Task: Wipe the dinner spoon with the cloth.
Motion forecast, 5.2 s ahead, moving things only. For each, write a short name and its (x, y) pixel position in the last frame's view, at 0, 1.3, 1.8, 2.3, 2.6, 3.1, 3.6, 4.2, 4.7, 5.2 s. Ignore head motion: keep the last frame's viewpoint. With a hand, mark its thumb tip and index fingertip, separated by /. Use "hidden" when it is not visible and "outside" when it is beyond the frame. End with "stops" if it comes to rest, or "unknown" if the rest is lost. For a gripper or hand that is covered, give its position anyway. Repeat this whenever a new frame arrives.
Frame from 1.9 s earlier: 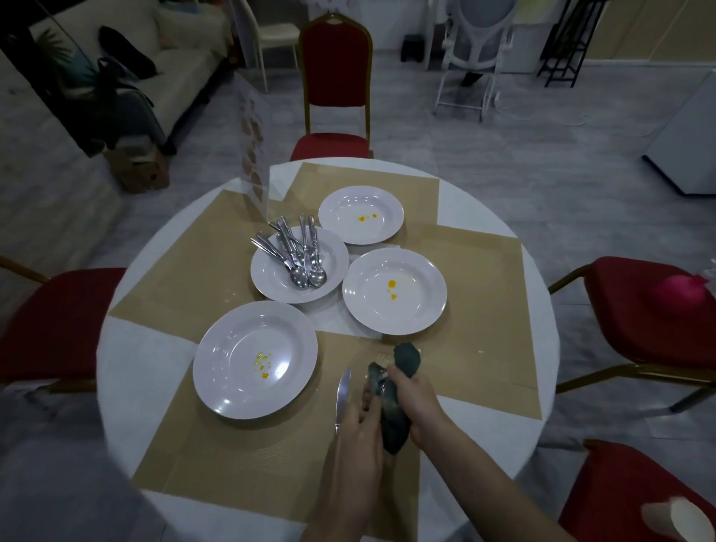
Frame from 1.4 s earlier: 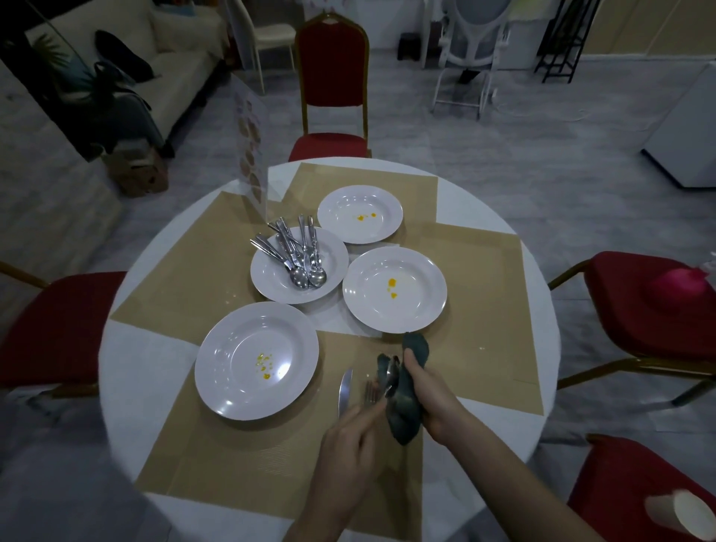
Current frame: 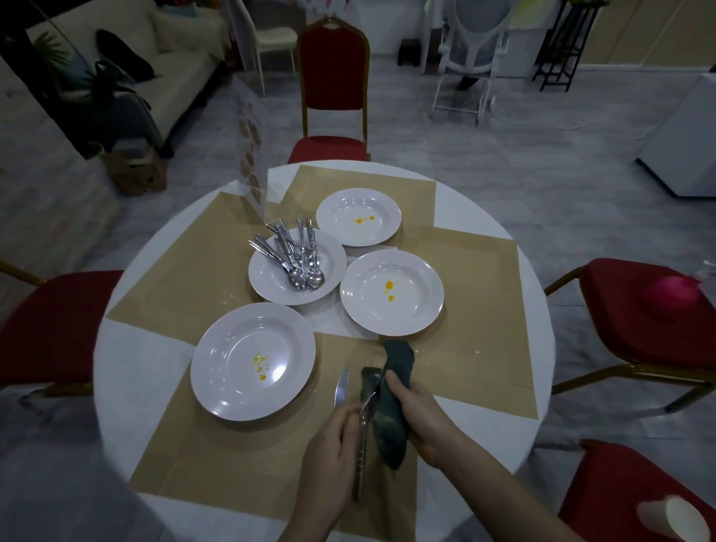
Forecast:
dark green cloth: (389, 405) (400, 397) (404, 396) (408, 405) (396, 408) (411, 380) (379, 381) (387, 363) (399, 364) (421, 371)
silver dinner spoon: (367, 402) (381, 401) (386, 407) (390, 415) (383, 408) (387, 395) (379, 347) (371, 379) (372, 381) (398, 404)
left hand: (356, 415)/(374, 410) (370, 414)/(387, 404) (377, 414)/(392, 410) (380, 419)/(394, 417) (375, 407)/(391, 405) (374, 412)/(373, 414) (368, 397)/(365, 424) (366, 408)/(366, 438) (360, 423)/(353, 452) (380, 435)/(367, 464)
right hand: (386, 371)/(376, 381) (400, 369)/(387, 373) (396, 373)/(391, 376) (398, 378)/(395, 384) (386, 379)/(380, 387) (399, 357)/(394, 365) (369, 368)/(364, 372) (373, 340)/(369, 344) (383, 343)/(381, 344) (405, 356)/(405, 374)

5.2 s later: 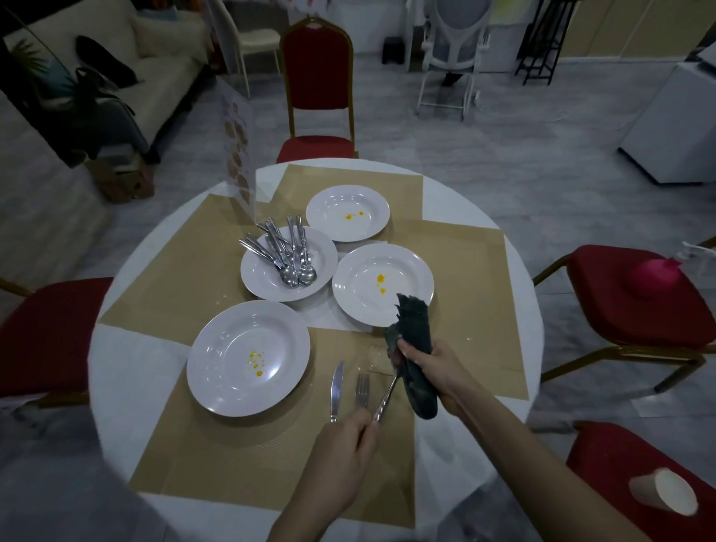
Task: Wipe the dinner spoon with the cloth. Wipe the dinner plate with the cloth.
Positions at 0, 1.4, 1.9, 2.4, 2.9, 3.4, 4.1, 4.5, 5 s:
dark green cloth: (413, 356) (440, 422) (438, 422) (433, 417) (331, 349) (257, 339) (287, 336) (276, 360) (257, 368)
silver dinner spoon: (392, 388) (383, 419) (391, 425) stops
left hand: (375, 419)/(363, 446) (379, 452)/(384, 445) (383, 463)/(382, 465) (377, 451)/(379, 468) (256, 394)/(250, 420) (200, 369)/(194, 353) (199, 361)/(194, 330) (203, 362)/(201, 333) (204, 358)/(201, 327)
right hand: (397, 343)/(397, 360) (443, 401)/(442, 400) (439, 401)/(437, 401) (436, 397)/(430, 391) (339, 365)/(336, 336) (269, 356)/(261, 317) (284, 359)/(289, 329) (278, 390)/(272, 355) (252, 401)/(247, 366)

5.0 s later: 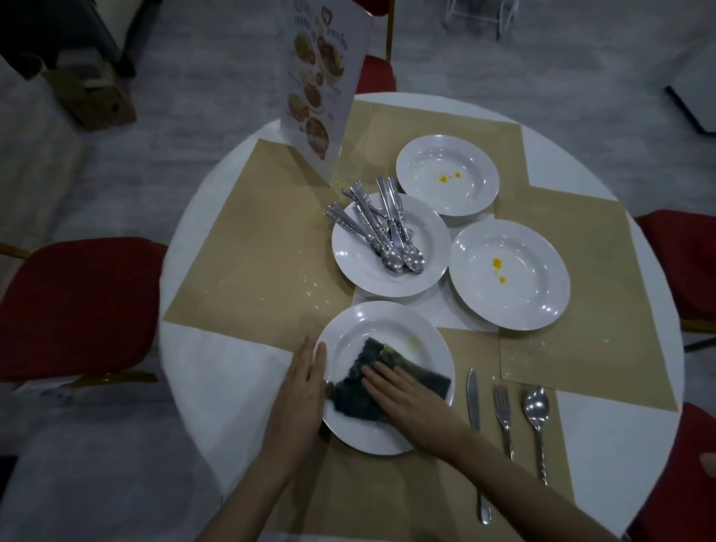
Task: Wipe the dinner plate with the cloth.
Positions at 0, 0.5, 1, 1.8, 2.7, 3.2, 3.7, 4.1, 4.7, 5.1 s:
dark green cloth: (380, 381) (375, 378) (370, 384) (405, 379) (376, 394) (378, 382) (382, 392) (394, 389) (355, 412) (382, 386)
white dinner plate: (385, 378) (383, 378) (380, 382) (378, 393) (377, 399) (379, 396) (376, 398) (377, 394) (380, 399) (385, 394)
left hand: (323, 375)/(313, 338) (315, 373)/(314, 339) (312, 378)/(312, 342) (322, 401)/(323, 375) (323, 409)/(320, 388) (336, 409)/(324, 373) (333, 412)/(318, 379) (310, 403)/(306, 400) (311, 401)/(312, 408) (317, 399)/(317, 411)
right hand: (382, 421)/(368, 380) (382, 420)/(361, 380) (374, 441)/(350, 404) (433, 431)/(409, 388) (385, 444)/(356, 415) (390, 428)/(369, 398) (384, 426)/(361, 398) (410, 426)/(390, 392) (369, 441)/(356, 411) (401, 411)/(395, 392)

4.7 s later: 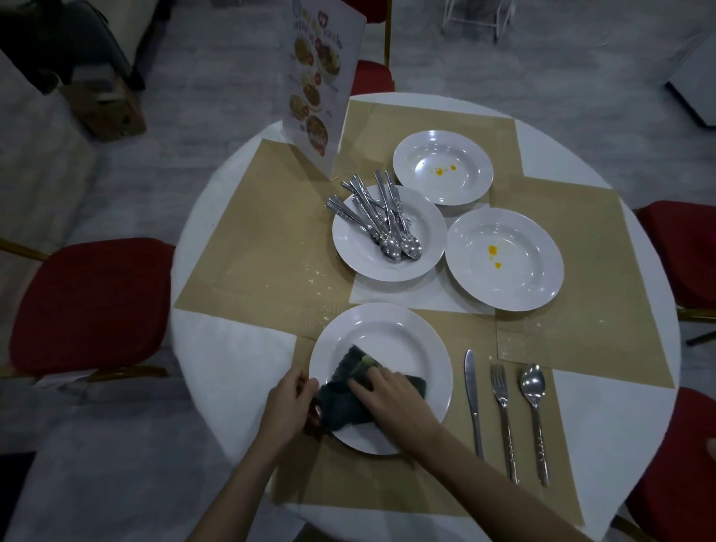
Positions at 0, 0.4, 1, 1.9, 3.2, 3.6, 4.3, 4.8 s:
dark green cloth: (356, 389) (382, 365) (369, 381) (421, 358) (362, 403) (442, 384) (450, 382) (520, 389)
white dinner plate: (380, 378) (385, 373) (383, 375) (384, 375) (385, 391) (376, 407) (379, 411) (381, 419)
left hand: (313, 378)/(314, 385) (319, 376)/(320, 387) (317, 379)/(318, 390) (321, 385)/(325, 392) (316, 394)/(322, 405) (312, 416)/(320, 430) (313, 435)/(309, 435) (433, 414)/(438, 419)
right hand: (370, 416)/(357, 388) (401, 389)/(394, 370) (385, 391)/(379, 382) (441, 379)/(440, 356) (368, 409)/(355, 390) (453, 405)/(446, 378) (453, 391)/(450, 381) (527, 384)/(522, 369)

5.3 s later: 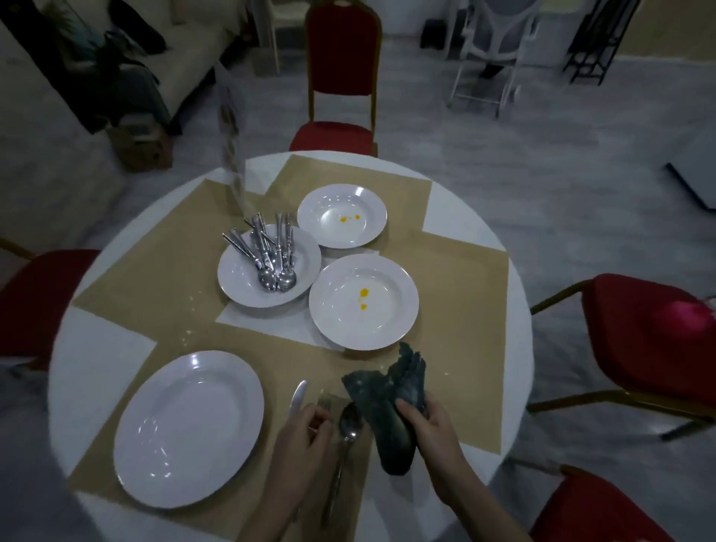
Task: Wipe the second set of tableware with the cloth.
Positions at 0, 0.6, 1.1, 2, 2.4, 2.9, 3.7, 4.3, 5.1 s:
dark green cloth: (392, 409) (404, 350) (422, 288) (350, 245) (345, 234) (337, 242) (361, 239) (436, 263) (446, 258)
silver table knife: hidden hidden hidden (272, 248) (272, 248) (272, 248) (259, 264) (407, 292) (441, 288)
left hand: (327, 424)/(326, 424) (351, 378)/(353, 380) (388, 321)/(395, 314) (326, 268)/(330, 270) (266, 242)/(267, 246) (263, 232)/(258, 236) (287, 242)/(294, 230) (443, 280)/(440, 282) (466, 262)/(473, 261)
right hand: (395, 399)/(395, 382) (407, 340)/(401, 327) (423, 286)/(415, 273) (355, 244)/(351, 240) (351, 232)/(342, 227) (343, 241)/(334, 238) (360, 235)/(358, 236) (429, 252)/(423, 258) (439, 251)/(438, 264)

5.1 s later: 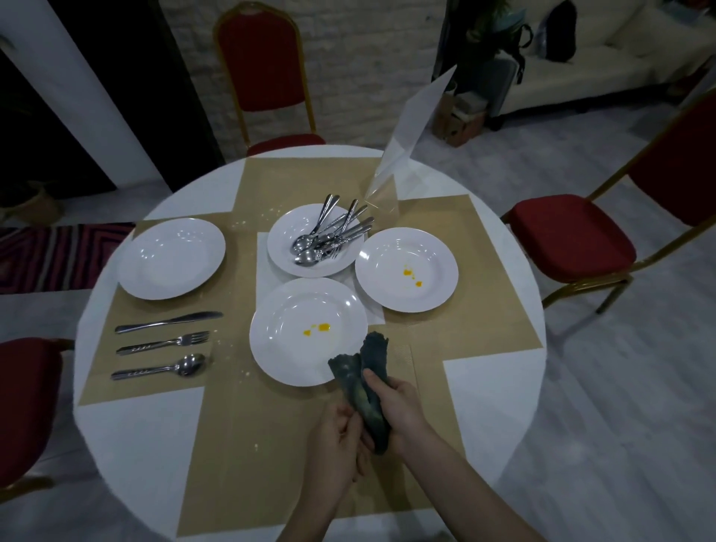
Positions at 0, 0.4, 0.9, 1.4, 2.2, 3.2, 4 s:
dark green cloth: (364, 386) (371, 369) (391, 366) (397, 382) (378, 387) (406, 370) (393, 368)
silver table knife: (360, 408) (358, 398) (365, 402) (335, 401) (360, 419) (388, 403) (379, 392)
left hand: (357, 409)/(363, 419) (344, 404)/(354, 425) (339, 426)/(346, 452) (323, 422)/(335, 440) (360, 423)/(364, 448) (378, 420)/(384, 443) (379, 405)/(384, 436)
right hand: (362, 371)/(356, 380) (366, 351)/(367, 362) (386, 347)/(387, 357) (399, 362)/(392, 371) (381, 370)/(373, 379) (405, 346)/(403, 357) (390, 350)/(382, 361)

